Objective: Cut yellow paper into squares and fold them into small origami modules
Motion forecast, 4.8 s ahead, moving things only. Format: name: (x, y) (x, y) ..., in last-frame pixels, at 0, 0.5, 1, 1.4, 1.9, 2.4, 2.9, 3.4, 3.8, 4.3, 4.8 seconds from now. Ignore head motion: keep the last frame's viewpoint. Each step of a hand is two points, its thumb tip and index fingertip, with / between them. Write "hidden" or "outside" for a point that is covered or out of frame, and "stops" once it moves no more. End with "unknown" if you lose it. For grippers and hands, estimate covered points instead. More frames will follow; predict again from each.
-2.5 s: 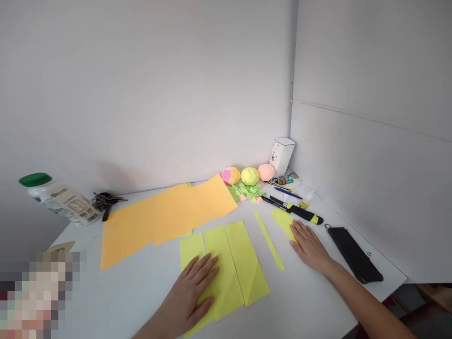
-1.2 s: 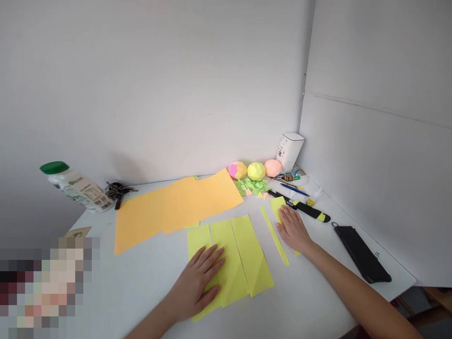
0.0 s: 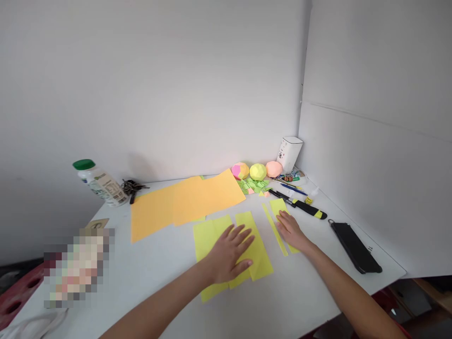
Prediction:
folded yellow paper strip: (283, 224) (283, 224) (283, 224) (283, 224) (285, 224) (287, 225) (287, 226) (281, 224) (268, 203) (223, 204) (238, 207)
wide yellow paper strip: (208, 257) (184, 263) (187, 263) (183, 265) (194, 257) (167, 268) (169, 261) stops
wide yellow paper strip: (230, 250) (207, 253) (210, 251) (208, 255) (215, 246) (194, 260) stops
wide yellow paper strip: (254, 245) (232, 246) (232, 240) (232, 240) (232, 240) (217, 241) (213, 244) stops
left hand: (248, 269)/(255, 240) (229, 275)/(239, 245) (207, 195)/(175, 170) (228, 254)/(223, 224) (224, 201)/(205, 174) (216, 266)/(223, 238) (220, 203)/(210, 176) (214, 233)/(214, 216) (225, 245)/(232, 242) (229, 204)/(237, 206) (235, 213)/(226, 224)
right hand: (277, 224)/(275, 218) (277, 227)/(274, 221) (281, 224)/(278, 218) (288, 222)/(288, 215) (281, 231)/(283, 218) (284, 232)/(282, 216) (284, 227)/(282, 217) (283, 220)/(280, 221) (282, 205)/(280, 210) (237, 219)/(234, 217) (244, 216)/(246, 218)

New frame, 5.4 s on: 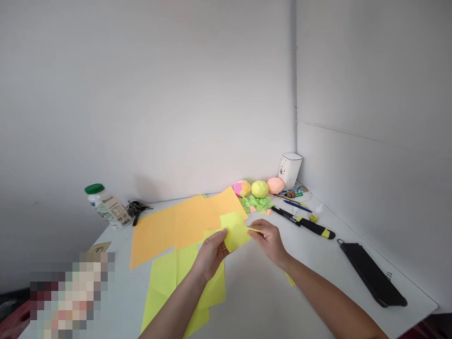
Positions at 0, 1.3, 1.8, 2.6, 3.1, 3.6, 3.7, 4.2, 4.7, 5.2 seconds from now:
folded yellow paper strip: (235, 231) (227, 237) (223, 240) (234, 233) (248, 219) (245, 222) (244, 222) (246, 220) (226, 245) (239, 241)
wide yellow paper strip: (162, 292) (162, 292) (162, 292) (167, 303) (198, 279) stops
wide yellow paper strip: (191, 282) (191, 282) (191, 282) (198, 291) (221, 270) (221, 271) (221, 269) (224, 263) (224, 269) (224, 269)
wide yellow paper strip: (214, 270) (214, 270) (214, 270) (218, 269) (243, 254) (241, 255) (241, 253) (243, 253) (244, 257) (244, 257)
left hand: (228, 229)/(232, 232) (214, 223)/(215, 224) (212, 218)/(208, 226) (215, 297)/(203, 265) (247, 273)/(239, 243) (236, 266)/(227, 243) (235, 262)/(222, 241) (260, 267)/(256, 247) (223, 229)/(229, 224) (237, 253)/(245, 235)
right hand: (250, 232)/(247, 237) (243, 260)/(239, 255) (240, 258)/(235, 257) (242, 248)/(241, 244) (257, 232)/(256, 231) (255, 235)/(253, 232) (254, 236)/(252, 232) (256, 233)/(254, 228) (243, 261)/(238, 257) (248, 237)/(247, 240)

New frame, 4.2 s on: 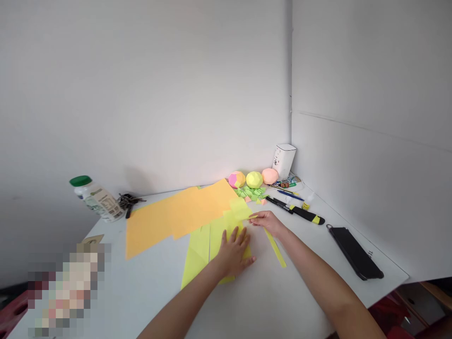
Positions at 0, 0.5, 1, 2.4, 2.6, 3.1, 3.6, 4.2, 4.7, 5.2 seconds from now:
folded yellow paper strip: (241, 210) (222, 234) (234, 228) (241, 229) (241, 228) (230, 216) (224, 212) (232, 225) stops
left hand: (254, 252)/(251, 234) (218, 218)/(224, 214) (233, 240)/(240, 223) (245, 243)/(239, 250) (245, 244)/(238, 252) (238, 232)/(235, 245) (232, 229)/(228, 241) (227, 224)/(236, 218) (233, 231)/(239, 226) (237, 230)/(230, 239)
right hand: (251, 221)/(249, 218) (238, 247)/(233, 244) (242, 225)/(242, 227) (248, 219)/(247, 208) (247, 220)/(247, 209) (239, 229)/(241, 207) (247, 223)/(244, 206) (244, 231)/(242, 233) (243, 224)/(250, 230) (244, 224)/(246, 211)

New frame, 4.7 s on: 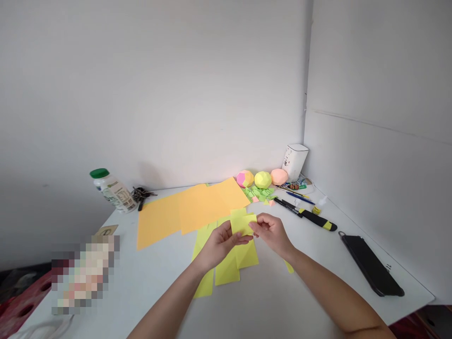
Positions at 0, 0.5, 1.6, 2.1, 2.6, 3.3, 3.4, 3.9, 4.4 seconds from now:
folded yellow paper strip: (243, 225) (244, 224) (242, 222) (240, 224) (241, 226) (242, 233) (234, 228) (237, 242) (239, 235)
left hand: (242, 231)/(248, 226) (245, 231)/(238, 239) (245, 229)/(241, 240) (240, 237)/(239, 242) (236, 227)/(233, 235) (234, 235)/(236, 244) (228, 228)/(226, 240) (235, 232)/(238, 225) (239, 235)/(242, 221)
right hand: (251, 224)/(259, 231) (252, 225)/(255, 212) (246, 230)/(247, 231) (246, 231)/(248, 238) unknown

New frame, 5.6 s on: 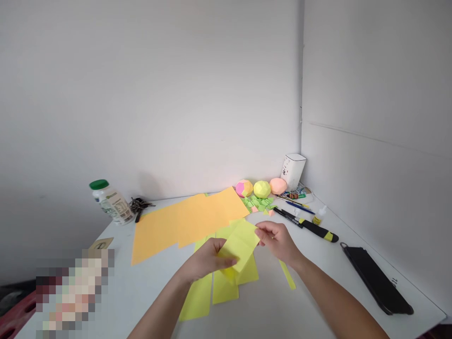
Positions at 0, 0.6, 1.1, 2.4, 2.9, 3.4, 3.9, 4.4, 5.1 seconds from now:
folded yellow paper strip: (240, 247) (240, 220) (236, 216) (269, 198) (244, 258) (239, 268) (233, 274) (223, 273) (219, 273)
wide yellow paper strip: (198, 280) (198, 280) (198, 280) (145, 321) (130, 294) stops
wide yellow paper strip: (225, 270) (225, 270) (225, 270) (180, 312) (164, 281) stops
wide yellow paper strip: (246, 258) (246, 258) (246, 258) (211, 286) (189, 282) stops
left hand: (237, 259)/(233, 261) (202, 226)/(197, 227) (208, 219)/(203, 222) outside/(202, 293) (241, 286)/(241, 259) (243, 251)/(243, 250) (235, 253)/(235, 253) (220, 260)/(216, 277) (215, 263)/(209, 282)
right hand: (256, 231)/(254, 236) (279, 210)/(279, 214) (270, 208)/(271, 215) (279, 212)/(278, 213) (253, 243)/(257, 246) (244, 260)/(238, 243) (243, 260)/(245, 269) (256, 205)/(256, 198) (260, 198)/(265, 181)

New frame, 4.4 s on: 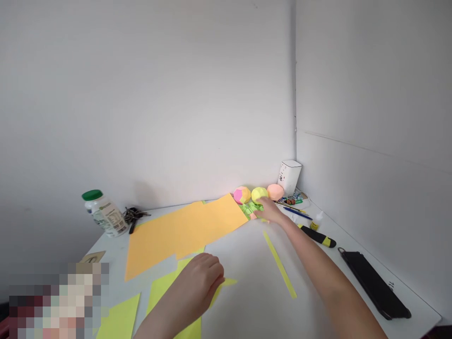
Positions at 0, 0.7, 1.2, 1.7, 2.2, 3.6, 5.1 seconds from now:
folded yellow paper strip: (223, 284) (219, 285) (227, 296) (229, 278) (232, 277) (238, 265) (205, 274)
yellow origami ball: (259, 195) (260, 193) hidden (276, 188) (266, 197) (254, 214) (250, 189)
left hand: (220, 271)/(217, 289) (216, 274)/(209, 295) (224, 281)/(218, 303) (225, 271)/(221, 290) (227, 273)/(227, 287) (227, 265)/(231, 271) (177, 291)/(187, 295)
right hand: (254, 212)/(254, 204) (257, 204)/(262, 187) (246, 239)/(293, 196) (256, 206)/(282, 179) (253, 210)/(275, 183) (229, 242)/(252, 199) (243, 200)/(260, 180)

